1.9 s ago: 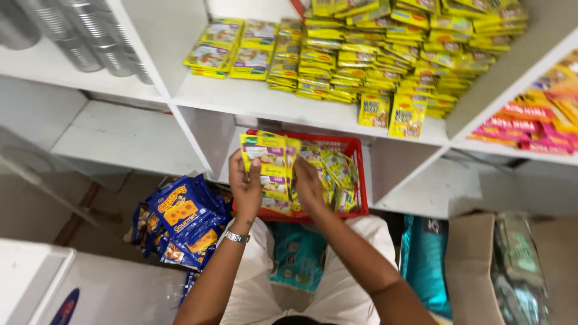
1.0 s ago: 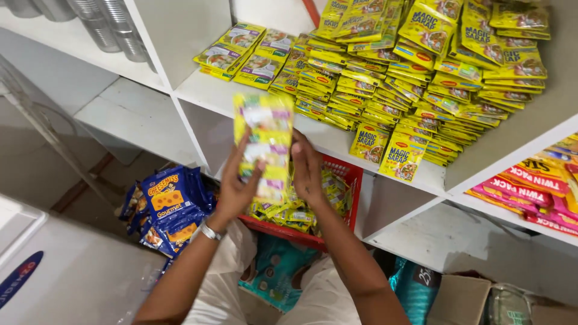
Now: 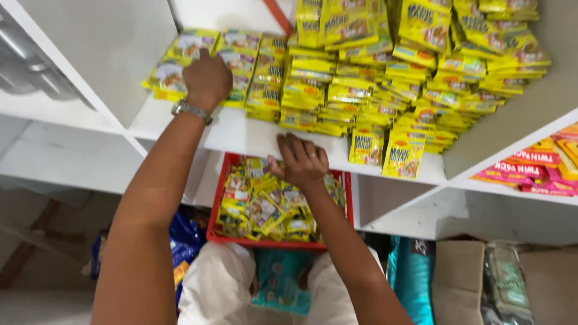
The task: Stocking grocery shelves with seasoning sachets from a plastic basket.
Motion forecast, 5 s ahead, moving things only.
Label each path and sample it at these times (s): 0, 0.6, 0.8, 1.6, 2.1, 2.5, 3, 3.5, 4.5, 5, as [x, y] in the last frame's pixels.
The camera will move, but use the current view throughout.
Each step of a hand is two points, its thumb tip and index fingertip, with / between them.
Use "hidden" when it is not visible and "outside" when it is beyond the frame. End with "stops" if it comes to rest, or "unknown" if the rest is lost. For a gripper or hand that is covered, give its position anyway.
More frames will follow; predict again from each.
yellow Knorr sachet bundle: [236, 61] [261, 78] stops
short yellow Knorr sachet strip: hidden [315, 199] [315, 199] [315, 210] [303, 236] [300, 244] [301, 247] [261, 179] [221, 57] [213, 57]
left hand: [226, 70]/[217, 68] [297, 230]/[298, 218] [306, 257]/[303, 230] [286, 235]/[283, 224] [294, 241]/[287, 227] [289, 248]/[286, 241] [295, 244]/[287, 231] [251, 188]/[229, 160] [231, 79]/[211, 65] [229, 89]/[204, 64]
right hand: [271, 153]/[282, 133] [332, 193]/[333, 182] [324, 205]/[327, 197] [323, 216]/[317, 214] [314, 245]/[314, 249] [310, 248]/[312, 249] [308, 255]/[309, 233] [308, 199]/[314, 173] [305, 165]/[307, 142] [305, 162]/[306, 141]

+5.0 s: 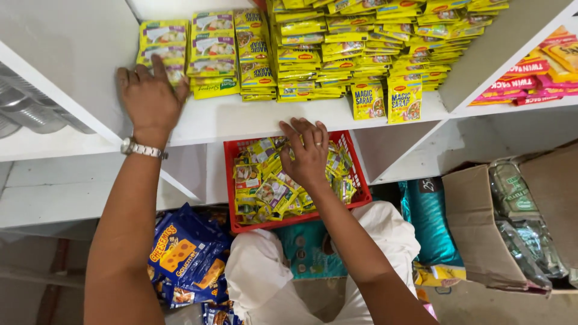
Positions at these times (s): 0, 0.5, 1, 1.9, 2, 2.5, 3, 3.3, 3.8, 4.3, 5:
short yellow Knorr sachet strip: [163, 50] [170, 55] [167, 72] [167, 72] [167, 72] hidden hidden hidden hidden hidden hidden
long yellow Knorr sachet strip: [274, 194] [274, 194] [274, 194] [310, 183] [320, 184] [302, 212] [326, 185] [364, 180] [334, 229] [299, 232] [303, 223]
left hand: [188, 83]/[152, 60] [192, 91]/[164, 61] [275, 213]/[267, 197] [299, 206]/[277, 185] [297, 199]/[285, 184] [289, 223]/[287, 217] [296, 227]/[285, 210] [295, 207]/[277, 189] [331, 230]/[318, 200] [279, 238]/[300, 235] [305, 245]/[303, 236]
right hand: [288, 146]/[284, 124] [286, 142]/[287, 122] [293, 192]/[300, 174] [337, 176]/[336, 162] [347, 183]/[342, 170] [313, 224]/[315, 199] [364, 185]/[360, 182] [411, 178]/[405, 174] [368, 238]/[370, 239] [330, 306]/[331, 307] [321, 253]/[321, 217]

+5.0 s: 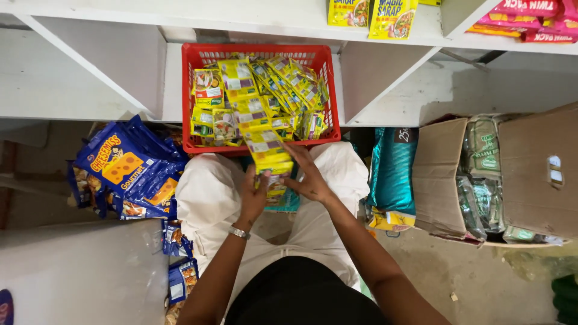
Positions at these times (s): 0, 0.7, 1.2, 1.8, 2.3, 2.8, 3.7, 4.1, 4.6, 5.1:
long yellow Knorr sachet strip: [266, 153] [255, 175] [267, 172] [255, 163] [266, 147] [280, 123] [256, 156] [255, 172] [150, 68] outside
left hand: [267, 173]/[265, 166] [245, 160]/[236, 150] [257, 185]/[261, 174] [241, 174]/[246, 166] [259, 157]/[248, 147] [276, 148]/[265, 130] [240, 150]/[240, 146] [225, 160]/[237, 149] [127, 77]/[94, 47] outside
right hand: [282, 181]/[284, 146] [282, 200]/[278, 185] [268, 151]/[267, 144] [255, 162]/[265, 132] [273, 160]/[284, 126] [280, 113]/[287, 96] [268, 158]/[261, 147] [261, 175]/[261, 156] [243, 75]/[241, 48] [233, 59]/[233, 31]

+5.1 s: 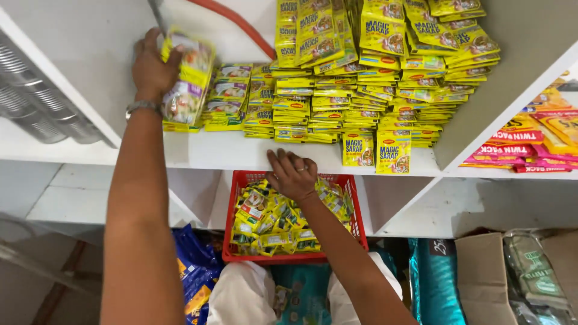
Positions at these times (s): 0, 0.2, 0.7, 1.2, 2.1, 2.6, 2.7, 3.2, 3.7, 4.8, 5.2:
single yellow seasoning sachet: [281, 298] [281, 298] [281, 298] hidden hidden hidden hidden [289, 270] [288, 199] stops
long yellow Knorr sachet strip: hidden hidden hidden hidden hidden hidden hidden hidden [316, 184] [327, 188] [319, 186]
left hand: [179, 51]/[163, 34] [191, 75]/[187, 69] [195, 96]/[169, 80] unknown
right hand: [269, 166]/[270, 149] [269, 165]/[271, 148] [269, 162]/[272, 145] [273, 159]/[273, 139] [276, 280]/[273, 270] [239, 257]/[233, 253] [247, 267]/[243, 265] [287, 263]/[298, 263] [306, 214]/[304, 207] [314, 220]/[310, 212] [310, 216]/[317, 204]

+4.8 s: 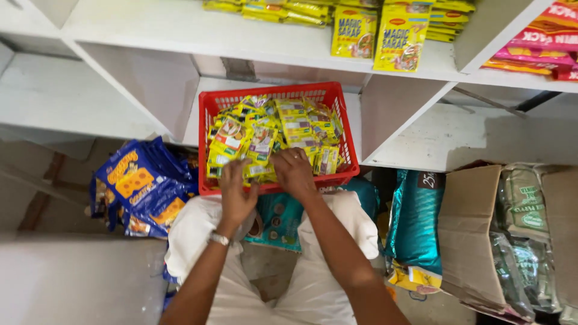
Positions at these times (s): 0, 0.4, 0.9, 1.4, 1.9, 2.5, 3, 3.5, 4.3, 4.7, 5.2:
long yellow Knorr sachet strip: [296, 129] [289, 127] [230, 184] [230, 209] [251, 189] [226, 194] [258, 179] [271, 181] [266, 208] [276, 194] [248, 217]
left hand: [256, 183]/[251, 161] [252, 191]/[248, 171] [239, 202]/[234, 189] [217, 185]/[225, 179] [242, 209]/[232, 193] [217, 198]/[213, 199] [245, 197]/[237, 173] [251, 222]/[253, 217] [254, 246]/[251, 218] [256, 245]/[259, 232] [242, 215]/[264, 216]
right hand: [280, 165]/[276, 157] [278, 161]/[287, 147] [243, 193]/[246, 171] [246, 213]/[239, 174] [249, 176]/[254, 163] [274, 194]/[250, 182] [289, 164]/[283, 150] [295, 159]/[294, 144] [292, 158]/[295, 142] [297, 157]/[307, 134] [271, 191]/[275, 184]

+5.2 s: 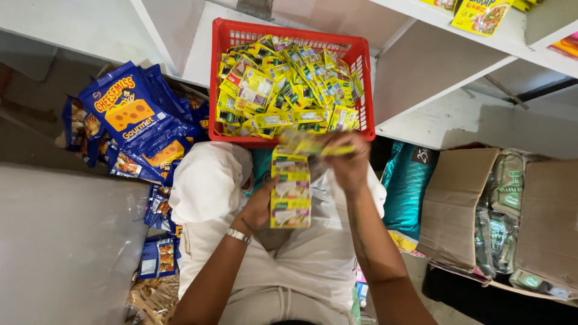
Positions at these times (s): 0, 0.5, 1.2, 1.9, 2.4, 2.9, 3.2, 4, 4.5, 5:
long yellow Knorr sachet strip: [293, 179] [272, 172] [291, 167] [251, 141] [269, 148] [261, 138] [246, 99] [246, 141] [243, 116] [218, 26]
left hand: [277, 176]/[296, 179] [275, 170]/[277, 160] [282, 179]/[277, 166] [250, 130]/[217, 81] [270, 143]/[253, 95] [243, 119]/[227, 76] [231, 108]/[206, 60] [210, 144]/[221, 135] [245, 126]/[223, 104] [199, 6]/outside
right hand: [325, 155]/[333, 148] [314, 187]/[303, 167] [303, 159]/[305, 141] [291, 155]/[292, 126] [299, 123]/[296, 107] [313, 177]/[307, 153] [283, 150]/[285, 130] [262, 145]/[266, 117] [262, 139]/[263, 117] [285, 54]/[290, 22]

